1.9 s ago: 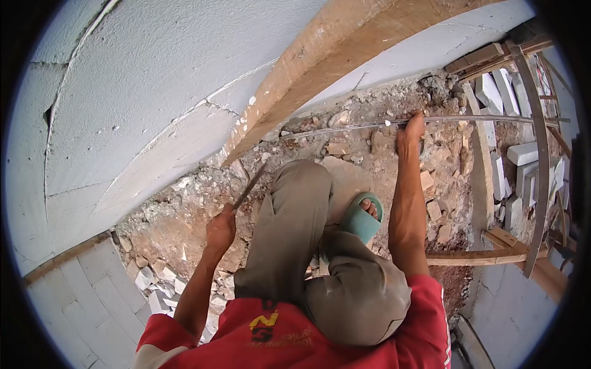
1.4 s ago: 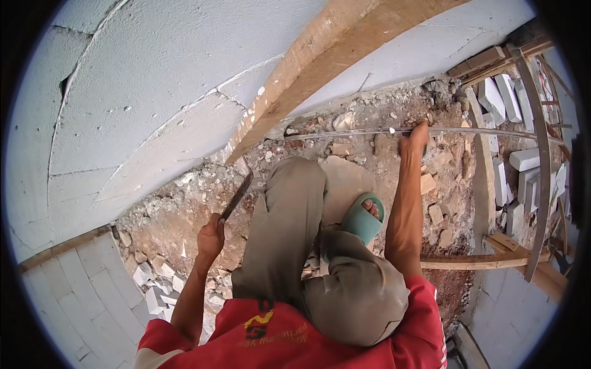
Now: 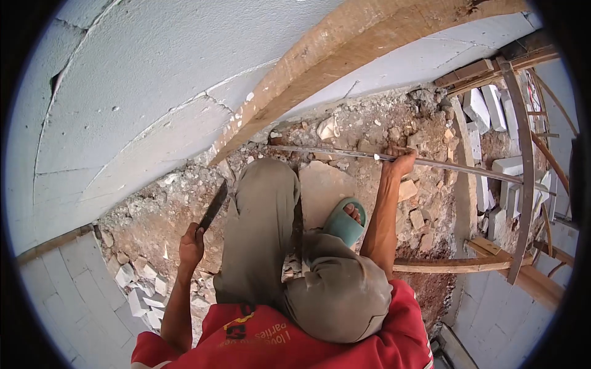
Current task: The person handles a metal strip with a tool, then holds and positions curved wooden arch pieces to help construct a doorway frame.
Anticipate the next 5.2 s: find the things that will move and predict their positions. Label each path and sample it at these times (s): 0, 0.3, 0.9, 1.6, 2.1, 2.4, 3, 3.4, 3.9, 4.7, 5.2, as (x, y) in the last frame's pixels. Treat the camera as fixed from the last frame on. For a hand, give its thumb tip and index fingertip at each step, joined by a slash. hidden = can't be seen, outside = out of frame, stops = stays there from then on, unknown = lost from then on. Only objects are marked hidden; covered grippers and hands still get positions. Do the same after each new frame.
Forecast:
long wooden strip: (406, 160) (397, 144) (399, 154) (421, 161) (400, 186) (380, 219) (427, 335) hidden hidden hidden hidden
machete: (212, 208) (211, 212) (220, 208) (226, 212) (189, 267) (166, 309) (132, 343) (131, 340) (134, 322) hidden hidden
left hand: (200, 227)/(198, 228) (200, 231)/(198, 233) (208, 227)/(205, 229) (210, 228)/(209, 230) (169, 283)/(165, 282) (144, 325)/(142, 321) (118, 349)/(117, 346) (118, 342)/(115, 336) (121, 334)/(120, 330) unknown
right hand: (410, 149)/(406, 150) (408, 131)/(404, 131) (419, 141)/(416, 145) (454, 149)/(449, 156) (430, 174)/(426, 179) (404, 196)/(395, 202) outside/(296, 365) unknown

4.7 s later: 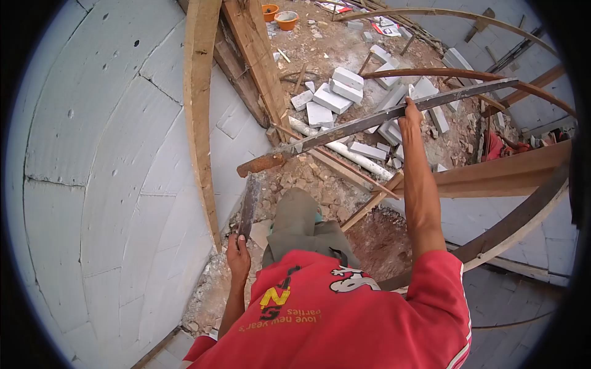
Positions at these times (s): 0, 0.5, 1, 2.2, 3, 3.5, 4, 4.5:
long wooden strip: (388, 114) (423, 109) (416, 102) (409, 92) (427, 93) (419, 98) (421, 101) (427, 103)
machete: (248, 212) (293, 127) (313, 83) (309, 51) (308, 23) (299, 29) (291, 35) (290, 36)
left hand: (241, 236)/(242, 238) (286, 160)/(283, 161) (304, 111)/(301, 111) (298, 62)/(294, 64) (294, 34)/(290, 33) (286, 37)/(281, 36) stops
right hand: (407, 96)/(407, 99) (437, 98)/(435, 101) (436, 96)/(436, 100) (426, 95)/(428, 95) (431, 92)/(431, 92) (414, 93)/(415, 95) (416, 97)/(419, 100) (423, 99)/(426, 103)

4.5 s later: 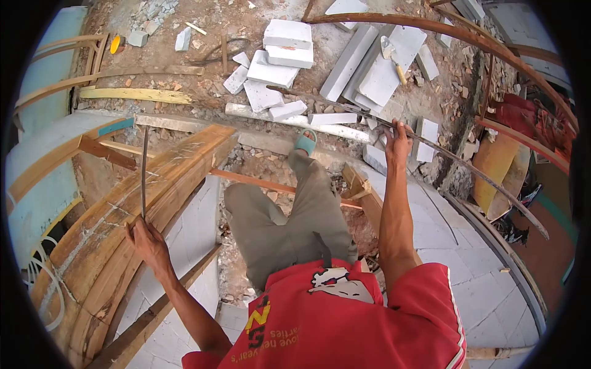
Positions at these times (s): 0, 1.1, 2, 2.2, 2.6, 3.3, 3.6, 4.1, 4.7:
long wooden strip: (406, 132) (445, 96) outside outside outside (497, 2) (513, 32) (533, 57) (529, 90)
machete: (144, 180) (181, 88) outside outside outside hidden hidden hidden hidden
left hand: (145, 222)/(141, 218) (175, 107)/(175, 110) outside outside outside unknown
right hand: (400, 125)/(405, 126) (451, 92)/(456, 91) outside outside outside outside (484, 3)/(488, 11) (505, 25)/(508, 38) (502, 56)/(505, 68)

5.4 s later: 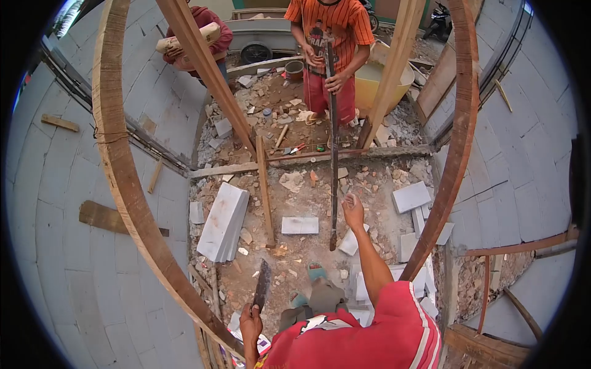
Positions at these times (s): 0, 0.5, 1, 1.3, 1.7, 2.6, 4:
machete: (261, 287) (273, 270) (294, 265) (302, 264) (336, 273) (396, 303) (396, 303)
left hand: (256, 306)/(255, 309) (269, 287)/(269, 286) (286, 273)/(287, 274) (294, 264)/(295, 267) (333, 275)/(331, 280) (353, 295)/(349, 294) (399, 291)/(400, 283)
right hand: (343, 201)/(349, 195) (462, 202)/(474, 198) (394, 272)/(400, 263) (351, 324)/(357, 318) (334, 358)/(335, 358) outside outside

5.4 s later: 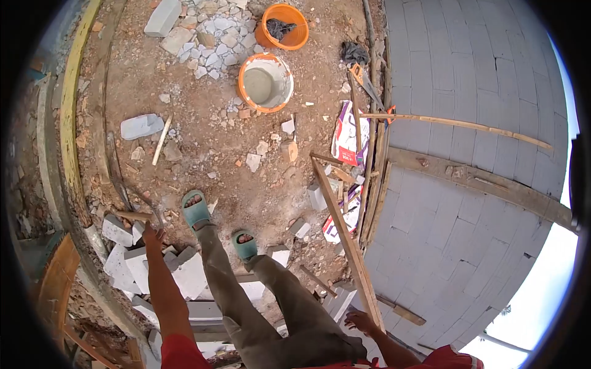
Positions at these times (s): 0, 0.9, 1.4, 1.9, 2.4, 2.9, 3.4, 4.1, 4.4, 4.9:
short wooden stake: (132, 216) (190, 234) (383, 311) (321, 353) (303, 367) outside outside outside outside outside
left hand: (146, 219)/(151, 225) (201, 266)/(193, 267) (385, 332)/(379, 319) (373, 272)/(366, 263) (363, 283)/(359, 282) (365, 322)/(362, 319) (362, 347)/(360, 344) outside outside outside
right hand: (349, 317)/(346, 317) (347, 309)/(345, 303) (382, 311)/(370, 305) (328, 351)/(325, 351) (308, 366)/(307, 366) (310, 368)/(308, 367) (313, 368)/(311, 366) outside/(310, 368) outside outside

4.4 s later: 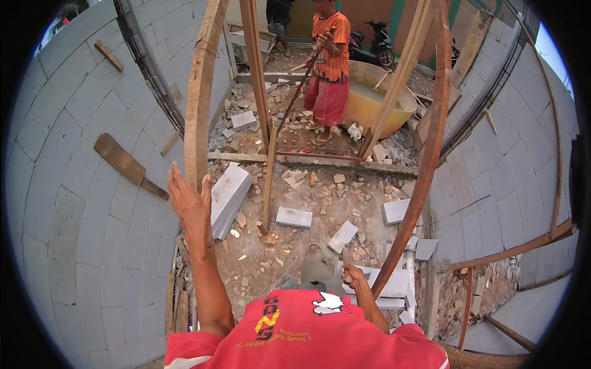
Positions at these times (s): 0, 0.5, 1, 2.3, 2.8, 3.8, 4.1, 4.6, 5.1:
short wooden stake: (346, 263) (347, 217) (347, 204) (346, 158) (354, 145) (356, 105) hidden hidden hidden
left hand: (204, 179)/(175, 164) (210, 150)/(184, 142) (209, 149)/(191, 153) (217, 140)/(205, 143) (217, 142)/(203, 143) (213, 149)/(195, 149) (221, 148)/(202, 153) (213, 154)/(197, 156) (211, 155)/(195, 154)
right hand: (345, 267)/(344, 267) (345, 222)/(344, 223) (344, 206)/(344, 206) (346, 168)/(345, 170) (351, 155)/(350, 157) (358, 116)/(357, 118) (392, 140)/(393, 136) (435, 211)/(435, 209) (428, 229)/(429, 227)

